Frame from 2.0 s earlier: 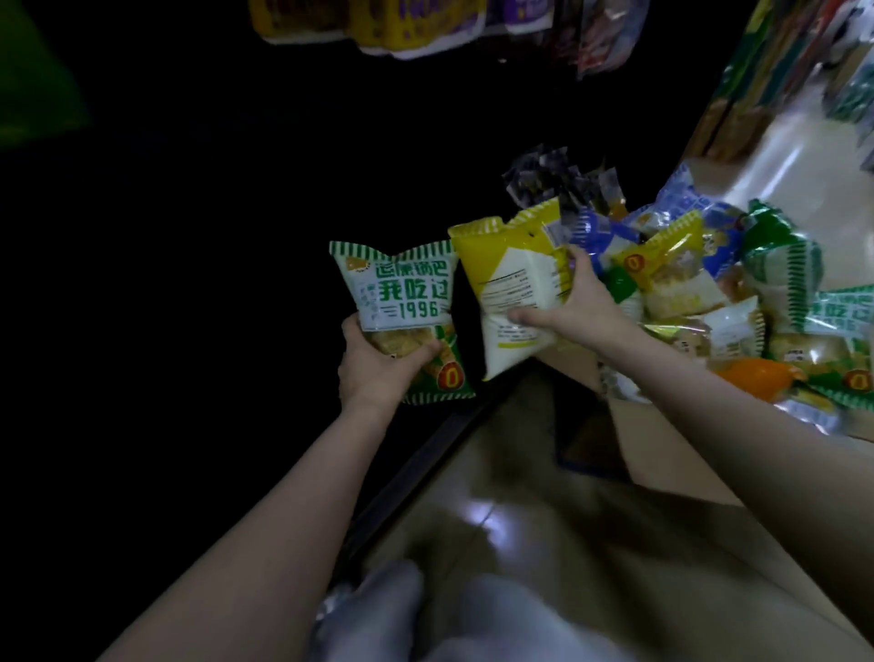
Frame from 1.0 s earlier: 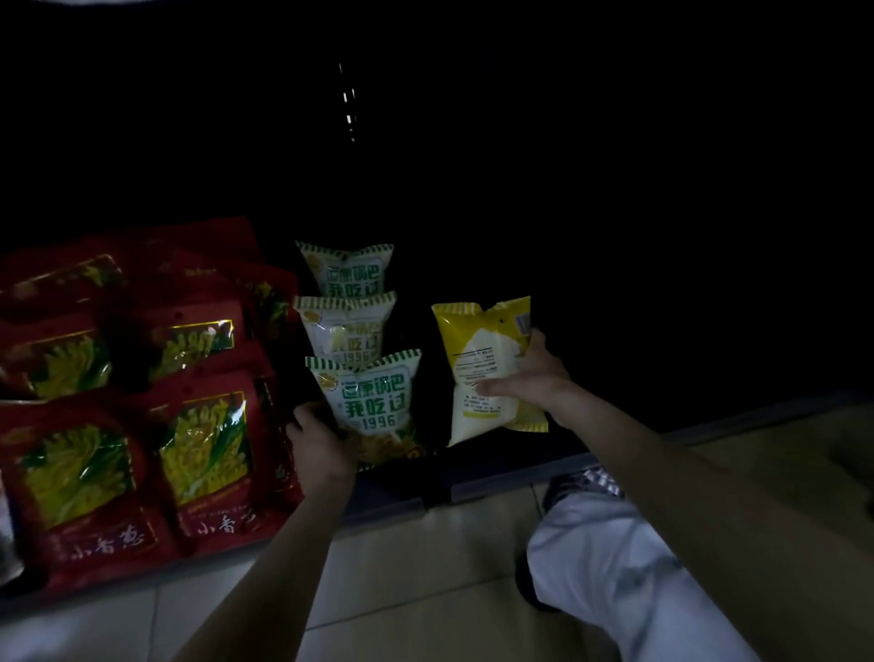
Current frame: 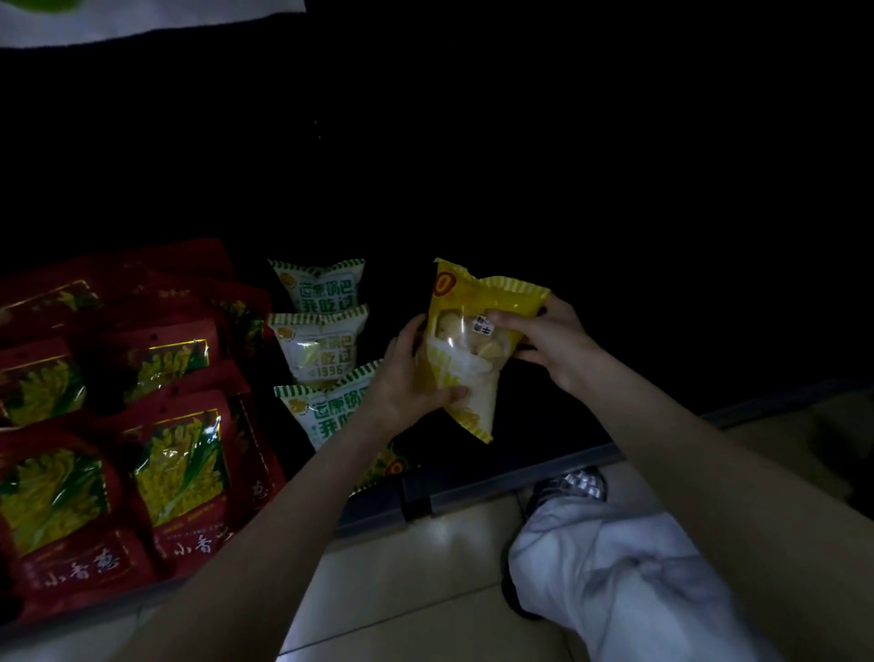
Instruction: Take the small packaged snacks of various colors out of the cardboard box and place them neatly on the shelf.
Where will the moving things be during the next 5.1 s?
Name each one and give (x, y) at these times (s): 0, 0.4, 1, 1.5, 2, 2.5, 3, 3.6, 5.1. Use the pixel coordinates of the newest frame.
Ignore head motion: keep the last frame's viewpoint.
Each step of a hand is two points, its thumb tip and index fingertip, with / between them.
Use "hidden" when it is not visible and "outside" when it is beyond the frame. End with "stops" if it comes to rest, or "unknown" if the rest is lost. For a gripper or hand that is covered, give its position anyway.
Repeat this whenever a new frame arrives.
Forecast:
yellow and white snack bag: (471, 347) (477, 309) (432, 310) (422, 291) (406, 281) stops
left hand: (477, 389)/(422, 315) (448, 328)/(397, 320) (414, 311)/(422, 256) (431, 296)/(424, 259) outside outside outside outside outside
right hand: (486, 313)/(500, 292) (521, 295)/(543, 285) (454, 339)/(464, 286) (516, 320)/(521, 282) outside outside outside outside outside

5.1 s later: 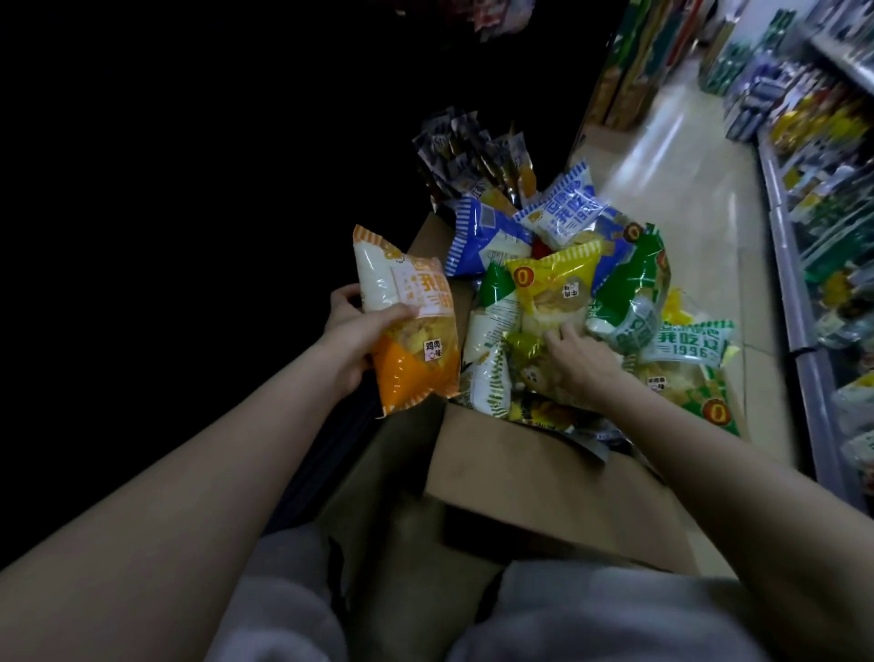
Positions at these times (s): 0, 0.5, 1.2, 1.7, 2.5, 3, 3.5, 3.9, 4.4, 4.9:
orange and white snack bag: (410, 322) (423, 332) (239, 292) outside outside stops
olive-gold and white snack bag: (549, 362) (544, 349) (386, 292) outside outside outside outside outside outside outside
left hand: (418, 310)/(364, 287) (429, 318)/(383, 296) (240, 260)/(212, 249) outside outside outside outside outside outside outside
right hand: (561, 365)/(551, 330) (541, 350)/(557, 296) (368, 302)/(412, 262) outside outside outside outside outside/(45, 511) outside/(4, 635) (26, 600)/(35, 548)

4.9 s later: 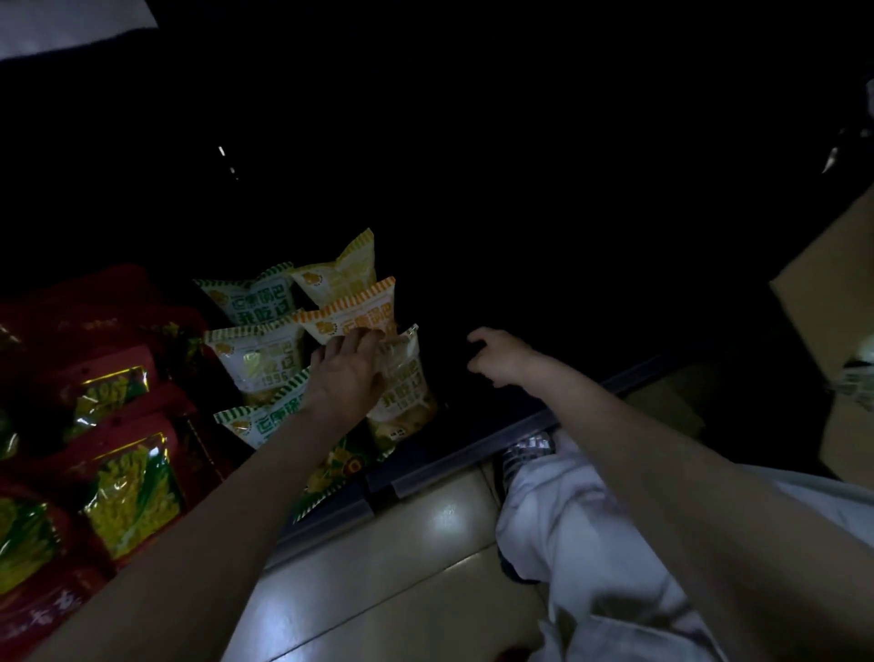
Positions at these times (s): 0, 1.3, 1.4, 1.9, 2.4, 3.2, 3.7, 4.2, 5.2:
olive-gold and white snack bag: (396, 389) hidden hidden hidden hidden hidden (372, 365) stops
yellow and white snack bag: hidden outside outside outside (853, 273) (673, 205) (454, 256) (422, 257) (425, 244)
olive-gold and white snack bag: outside outside outside outside outside (809, 215) (531, 285) (506, 277) (431, 305)
left hand: (381, 370)/(375, 326) outside outside outside (855, 302)/(795, 244) (693, 228)/(639, 209) (470, 279)/(426, 277) (440, 286)/(418, 291) (436, 296)/(412, 303)
right hand: (468, 360)/(466, 330) outside outside outside outside outside (561, 249)/(558, 251) (539, 246)/(537, 245) (468, 278)/(492, 233)

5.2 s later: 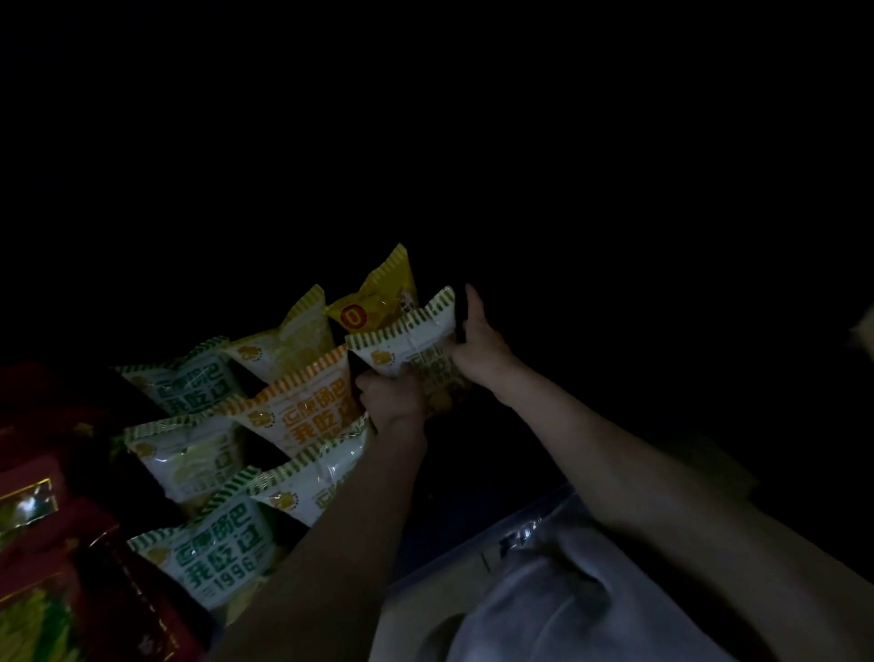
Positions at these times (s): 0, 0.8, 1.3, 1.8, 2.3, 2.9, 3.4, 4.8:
olive-gold and white snack bag: (414, 355) (397, 335) stops
green and white snack bag: outside outside outside outside outside outside (752, 331) (438, 376)
green and white snack bag: outside outside outside outside outside outside outside (469, 459)
left hand: (402, 362)/(377, 369) outside outside outside outside outside (761, 313)/(667, 258) (379, 411)/(396, 344)
right hand: (440, 337)/(466, 278) outside outside outside outside outside outside (477, 485)/(477, 413)

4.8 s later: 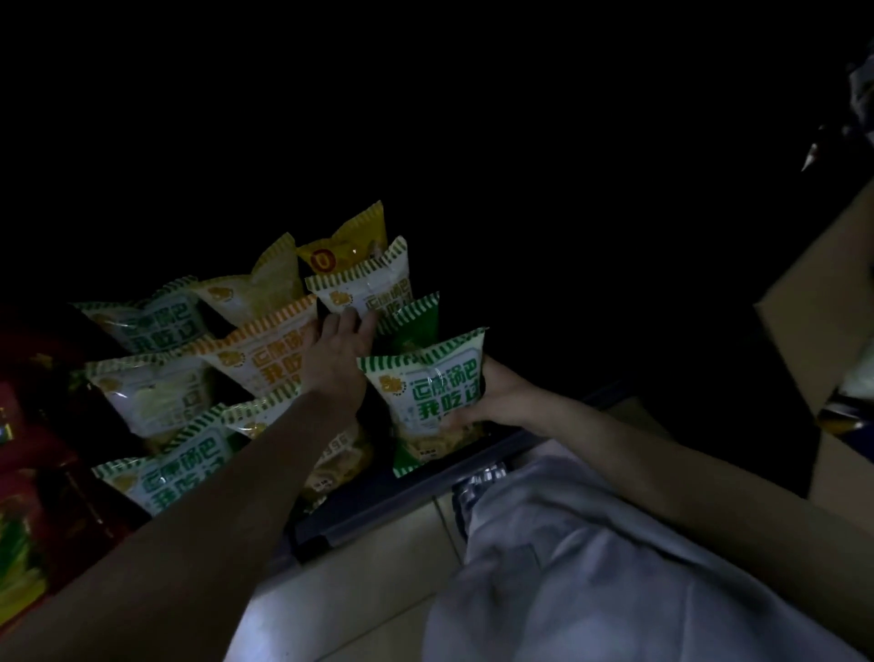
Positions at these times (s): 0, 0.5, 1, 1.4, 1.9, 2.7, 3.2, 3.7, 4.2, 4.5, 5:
green and white snack bag: (407, 328) (436, 366) stops
green and white snack bag: (432, 400) (424, 417) (423, 419) (415, 405) (430, 414) (488, 260) (440, 233) (429, 221) stops
left hand: (350, 358)/(369, 296) (352, 399)/(344, 360) (347, 436)/(344, 360) (336, 434)/(338, 360) (339, 444)/(335, 363) (412, 355)/(398, 283) (393, 366)/(382, 300) (589, 306)/(579, 245) outside outside/(856, 300) (871, 291)/(861, 244)
right hand: (437, 425)/(441, 365) (425, 446)/(449, 371) (455, 429)/(420, 360) (449, 420)/(417, 349) (445, 439)/(426, 357) (502, 255)/(513, 224) (460, 256)/(486, 203) (758, 268)/(781, 219) outside outside outside

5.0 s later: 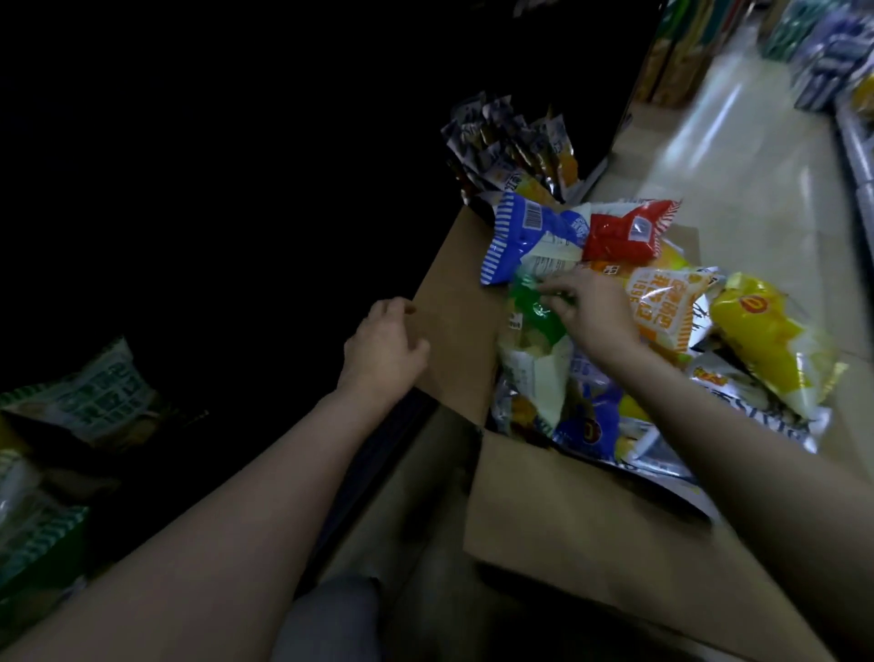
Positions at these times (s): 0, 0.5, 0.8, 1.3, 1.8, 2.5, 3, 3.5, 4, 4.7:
green and white snack bag: (537, 348) (281, 412) (166, 455) (161, 380) (171, 447) (119, 443) (131, 440) stops
blue and white snack bag: (590, 407) (590, 407) (590, 407) (590, 407) (590, 407) (590, 407) (590, 407) (555, 383) (463, 311) (144, 493)
left hand: (426, 328)/(413, 291) (245, 380)/(218, 310) (139, 435)/(101, 398) (54, 406)/(52, 400) (77, 464)/(69, 460) (128, 407)/(137, 388) (528, 367)/(527, 341) (464, 411)/(462, 386) (450, 293)/(419, 279) (93, 466)/(90, 450)
right hand: (546, 293)/(538, 280) (305, 309)/(281, 298) (190, 379)/(182, 377) (156, 403)/(216, 376) (160, 446)/(106, 394) (246, 358)/(252, 301) (642, 372)/(677, 356) (522, 404)/(576, 352) (511, 334)/(501, 253) (194, 434)/(208, 400)

